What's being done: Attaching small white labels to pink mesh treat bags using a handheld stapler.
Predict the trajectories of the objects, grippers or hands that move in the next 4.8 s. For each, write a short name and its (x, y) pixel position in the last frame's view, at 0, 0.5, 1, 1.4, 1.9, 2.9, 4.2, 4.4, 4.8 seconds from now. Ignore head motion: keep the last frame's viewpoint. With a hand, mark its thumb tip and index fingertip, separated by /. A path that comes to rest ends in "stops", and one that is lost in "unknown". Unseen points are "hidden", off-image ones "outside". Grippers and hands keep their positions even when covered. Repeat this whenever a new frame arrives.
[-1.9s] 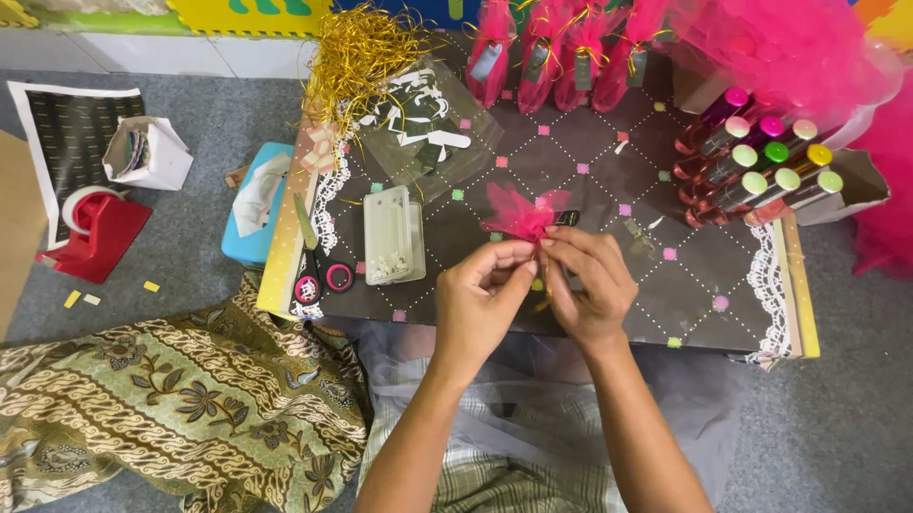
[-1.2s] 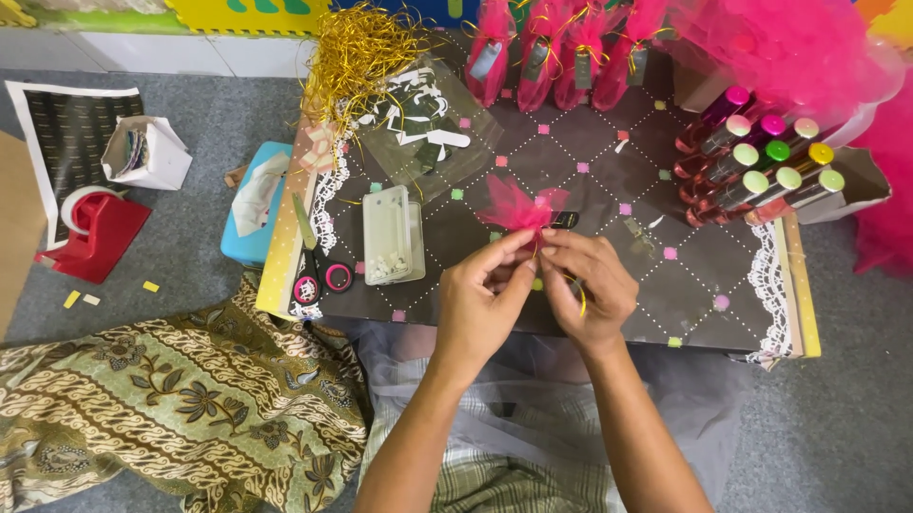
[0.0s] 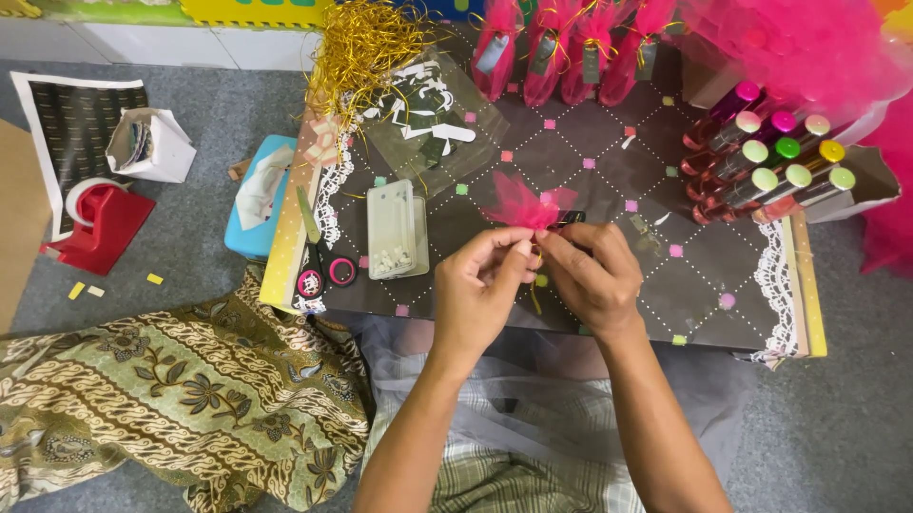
right hand: (544, 236)/(540, 235) (549, 237)/(549, 232) (551, 233)/(548, 229) (553, 229)/(547, 224) (552, 236)/(548, 231) (548, 238)/(560, 229) (555, 234)/(555, 227) (553, 238)/(568, 229) (551, 246)/(549, 248)

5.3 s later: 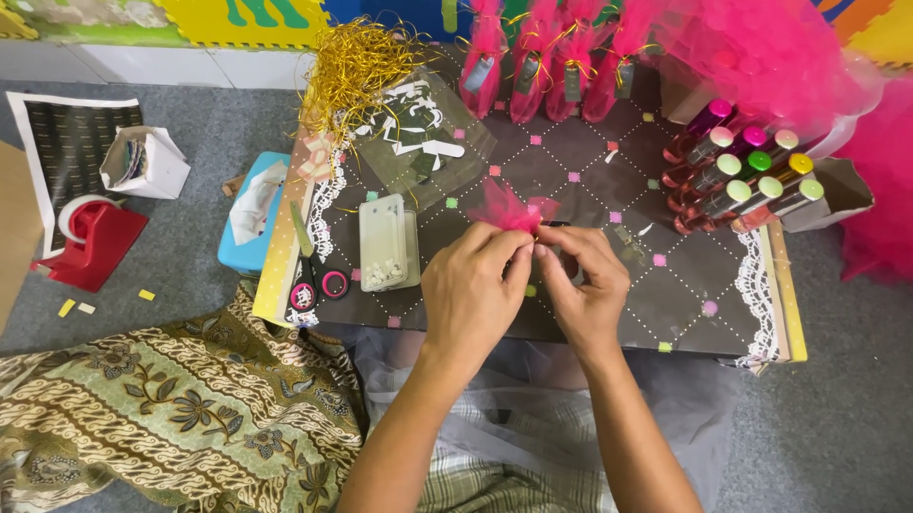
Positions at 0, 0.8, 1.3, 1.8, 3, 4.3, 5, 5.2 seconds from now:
pink mesh gift bag with gold tie and black tag: (518, 222) (518, 222) (518, 221) (519, 223) (522, 228) (517, 223) (634, 117) (629, 104)
left hand: (524, 249)/(530, 245) (524, 248)/(529, 246) (521, 248)/(527, 243) (524, 246)/(529, 242) (510, 248)/(502, 244) (482, 291)/(475, 259) (506, 290)/(508, 266) (507, 293)/(510, 270)
right hand: (537, 244)/(539, 229) (542, 249)/(534, 252) (534, 252)/(538, 243) (538, 250)/(535, 247) (556, 244)/(554, 244) (532, 262)/(538, 193) (593, 155)/(619, 147) (598, 154)/(620, 133)

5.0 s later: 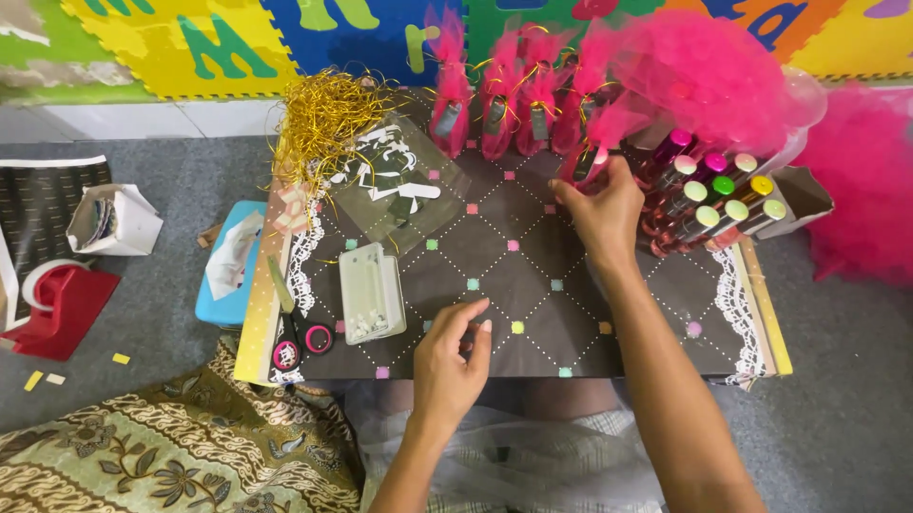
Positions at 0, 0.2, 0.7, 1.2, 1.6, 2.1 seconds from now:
right hand: (559, 188)/(583, 179) (565, 186)/(583, 164) (563, 183)/(590, 148) (554, 230)/(577, 218) (536, 238)/(552, 238) (613, 173)/(618, 155)

